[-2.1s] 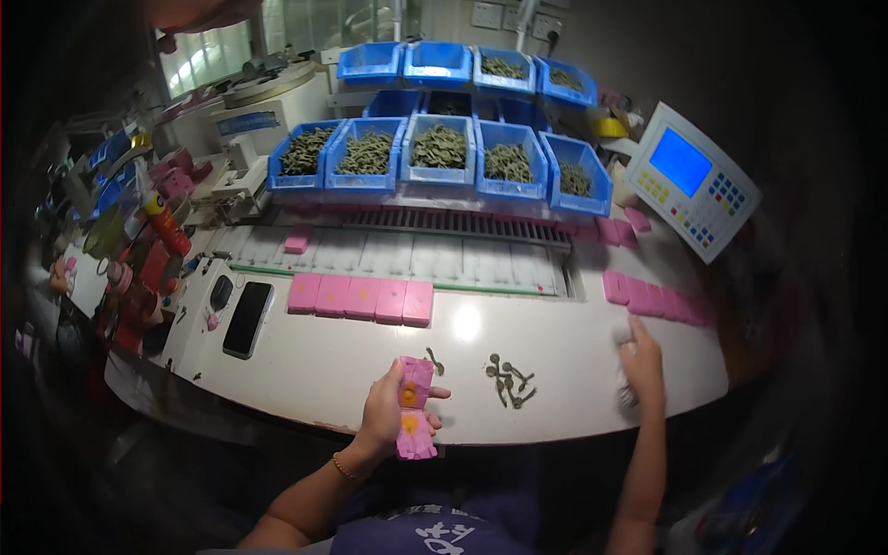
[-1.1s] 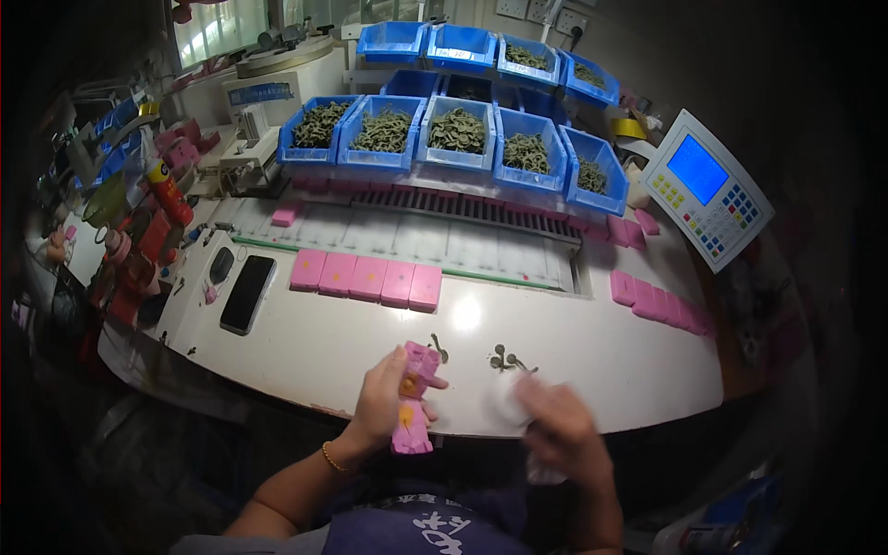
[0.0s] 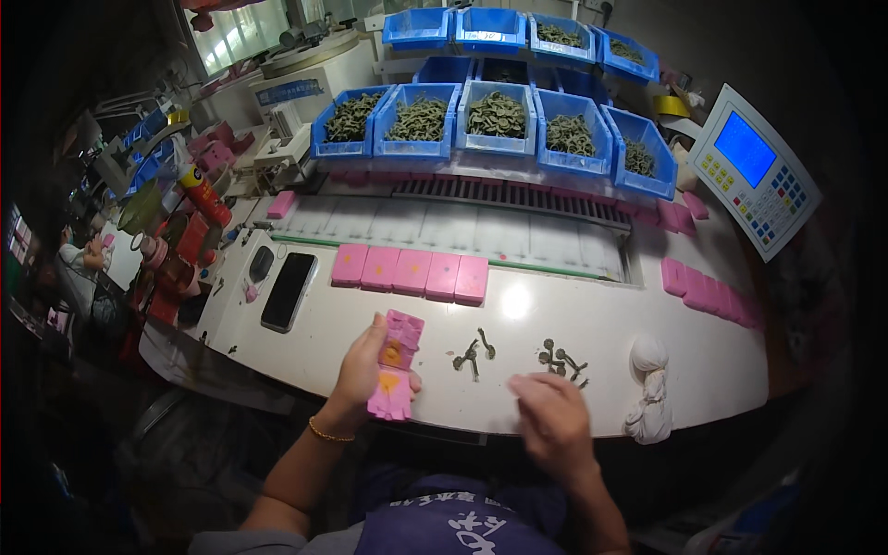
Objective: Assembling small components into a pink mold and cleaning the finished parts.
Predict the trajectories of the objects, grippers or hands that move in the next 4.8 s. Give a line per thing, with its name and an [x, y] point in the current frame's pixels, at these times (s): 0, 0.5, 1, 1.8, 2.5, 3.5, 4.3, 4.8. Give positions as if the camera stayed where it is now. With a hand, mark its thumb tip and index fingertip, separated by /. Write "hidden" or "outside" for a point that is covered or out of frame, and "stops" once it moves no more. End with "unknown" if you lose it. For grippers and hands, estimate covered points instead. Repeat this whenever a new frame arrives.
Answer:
pink rubber mold: [397, 366] [409, 381] [454, 390] [410, 376] [438, 409] [342, 246] [349, 213] [349, 213]
pink rubber mold: [472, 279] [472, 279] [472, 279] [472, 279] [472, 279] [472, 279] [475, 289] [511, 289]
left hand: [372, 313]/[404, 333] [392, 325]/[432, 338] [451, 397]/[455, 375] [415, 402]/[401, 344] [428, 429]/[417, 377] [352, 260]/[338, 250] [403, 347]/[411, 345] [422, 365]/[422, 362]
right hand: [532, 401]/[524, 378] [443, 431]/[427, 401] [462, 395]/[462, 372] [459, 398]/[455, 378] [449, 406]/[436, 391] [466, 416]/[460, 403] [465, 311]/[472, 253] [497, 347]/[501, 331]

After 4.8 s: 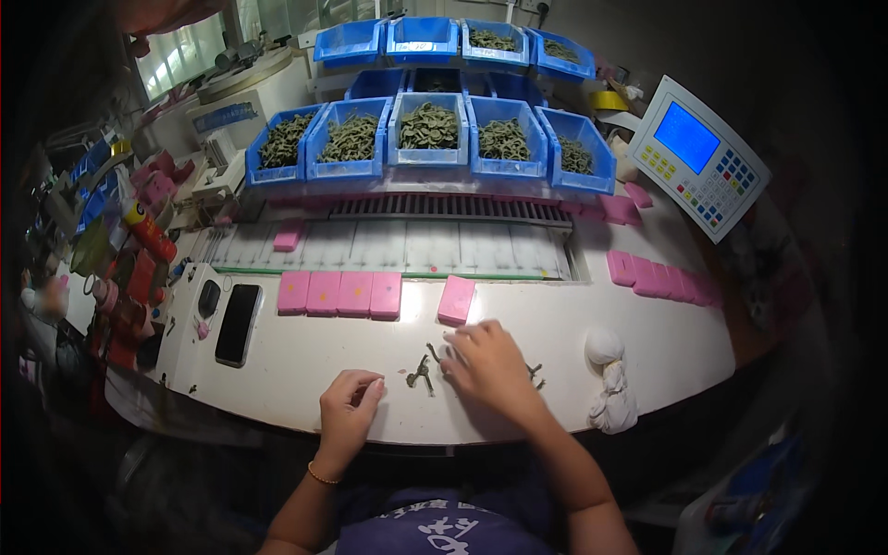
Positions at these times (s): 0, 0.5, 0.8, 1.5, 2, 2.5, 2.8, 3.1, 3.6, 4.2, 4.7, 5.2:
white drawer: hidden hidden hidden hidden hidden [388, 449] [334, 461] [328, 467] stops
olive green stemmed part: [434, 354] [441, 393] [460, 395] [466, 400] [466, 404] [477, 362] stops
olive green stemmed part: [415, 375] [415, 375] [415, 375] [415, 375] [415, 375] [415, 375] [436, 370] [447, 395] [464, 403] [467, 408] [466, 411] [443, 424]
left hand: [380, 384]/[379, 381] [422, 395]/[425, 396] [437, 409]/[446, 422] [440, 417]/[449, 426] [431, 427]/[427, 428] [397, 455]/[388, 460] [412, 463]/[410, 457] [435, 416]/[452, 413] [434, 418]/[451, 432] [439, 425]/[452, 427] [444, 428]/[452, 423] [438, 429]/[438, 426]
right hand: [452, 358]/[454, 343] [466, 393]/[455, 372] [457, 409]/[450, 399] [459, 411]/[447, 412] [460, 411]/[463, 408] [453, 379]/[465, 379] [442, 385]/[453, 379] [454, 407]/[442, 402] [463, 415]/[450, 411] [462, 421]/[458, 417] [461, 424]/[459, 416] [452, 429]/[453, 420]

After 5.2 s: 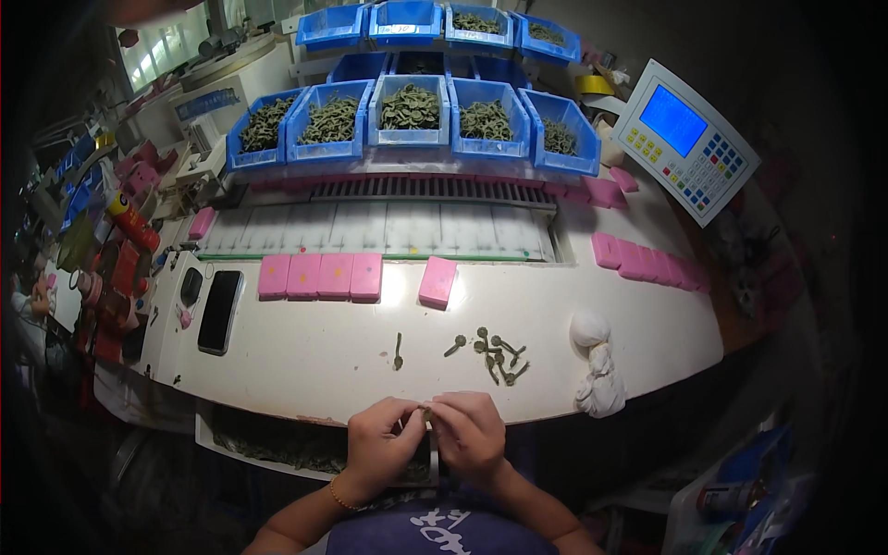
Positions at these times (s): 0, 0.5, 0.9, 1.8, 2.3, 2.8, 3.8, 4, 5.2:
olive green stemmed part: [425, 408] [440, 363] [452, 329] stops
olive green stemmed part: [398, 355] [398, 355] [390, 355] [402, 412] [460, 344] stops
olive green stemmed part: hidden hidden hidden hidden hidden [471, 344] [431, 405] [466, 358] [426, 352]
left hand: [420, 413]/[419, 410] [383, 449]/[369, 460] [371, 398]/[392, 401] [416, 412]/[408, 413] [387, 450]/[368, 455] [433, 394]/[442, 397] [439, 402]/[431, 402] [394, 440]/[391, 438] [423, 433]/[414, 435]
right hand: [433, 413]/[434, 403] [429, 351]/[420, 335] [398, 364]/[388, 364] [424, 416]/[414, 403] [488, 339]/[496, 336] [470, 348]/[466, 343] [448, 392]/[448, 386] [467, 362]/[459, 360] [499, 345]/[508, 344]

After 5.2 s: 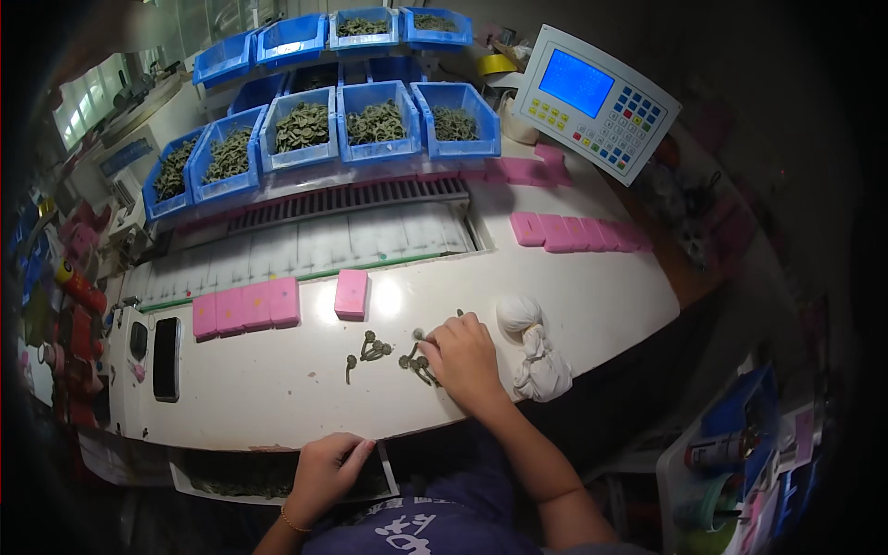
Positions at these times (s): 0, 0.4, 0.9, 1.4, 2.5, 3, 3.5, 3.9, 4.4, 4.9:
olive green stemmed part: [419, 337] [413, 355] [403, 383] [386, 388] [365, 339] stops
olive green stemmed part: hidden hidden hidden hidden [394, 380] [394, 382] [367, 405] [380, 388] [388, 359] [368, 375]
left hand: [368, 445]/[362, 448] [377, 406]/[393, 396] [390, 406]/[399, 401] [375, 435]/[374, 428] [371, 401]/[391, 401] [376, 407]/[387, 413] [367, 414]/[364, 410] [361, 412]/[362, 410] [348, 441]/[356, 448] [346, 433]/[351, 432]
right hand: [427, 345]/[437, 342] [411, 368]/[403, 368] [395, 393]/[398, 389] [383, 392]/[387, 383] [394, 395]/[383, 392] [395, 395]/[386, 390] [379, 407]/[372, 397] [376, 401]/[366, 402] [388, 371]/[377, 370] [372, 387]/[360, 386]

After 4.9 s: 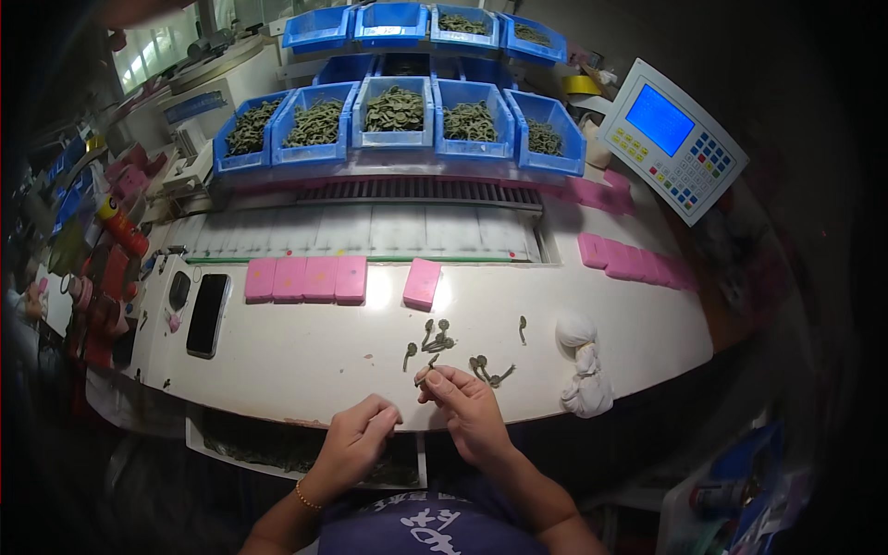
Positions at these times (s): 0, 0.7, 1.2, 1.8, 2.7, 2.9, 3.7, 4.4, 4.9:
olive green stemmed part: [430, 365] [424, 369] [435, 345] [414, 329] stops
olive green stemmed part: [501, 376] [501, 376] [492, 379] [482, 382] [464, 390] [456, 397] [462, 356] [453, 317] [453, 317]
olive green stemmed part: [483, 365] [483, 365] [483, 365] [483, 365] [483, 365] [483, 365] [492, 355] [499, 347] [488, 371]
left hand: [392, 419]/[396, 419] [409, 396]/[409, 391] [384, 432]/[380, 431] [429, 419]/[439, 429] [442, 408]/[446, 416] [444, 411]/[443, 415] [419, 440]/[422, 448] [405, 444]/[390, 448] [469, 382]/[465, 372]
right hand: [432, 377]/[419, 374] [424, 384]/[416, 377] [448, 355]/[452, 341] [479, 393]/[476, 388] [458, 400]/[451, 393] [452, 404]/[455, 394] [457, 372]/[454, 366] [508, 348]/[511, 338] [486, 374]/[491, 356]

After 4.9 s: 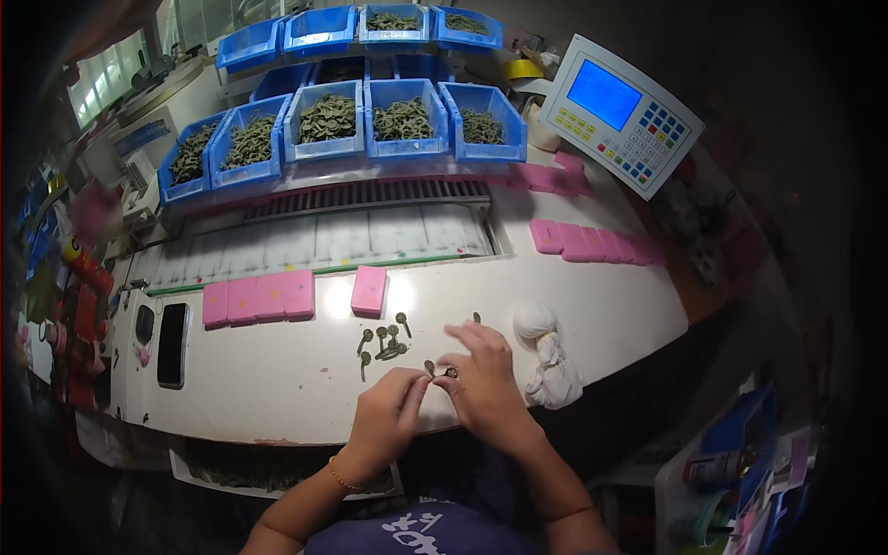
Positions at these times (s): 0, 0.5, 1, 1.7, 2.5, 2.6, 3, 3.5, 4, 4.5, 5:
olive green stemmed part: [448, 373] [450, 375] [433, 389] [434, 383] [417, 309] stops
olive green stemmed part: [430, 366] [430, 366] [430, 366] [430, 366] [434, 370] [430, 373] [406, 397] [418, 387] [423, 396] [401, 410] [442, 334]
left hand: [429, 387]/[425, 377] [421, 390]/[427, 400] [422, 401]/[421, 405] [417, 398]/[424, 407] [336, 461]/[323, 470] [346, 455]/[333, 466] [401, 408]/[414, 414] [397, 411]/[408, 420] [402, 413]/[406, 417] [392, 412]/[389, 411] [313, 457]/[305, 467]
right hand: [446, 377]/[449, 358] [439, 385]/[432, 389] [434, 393]/[431, 386] [430, 395]/[428, 384] [440, 384]/[447, 376] [437, 385]/[441, 379] [413, 403]/[400, 402] [416, 399]/[405, 398] [413, 404]/[415, 398] [412, 406]/[415, 403] [457, 336]/[468, 319]

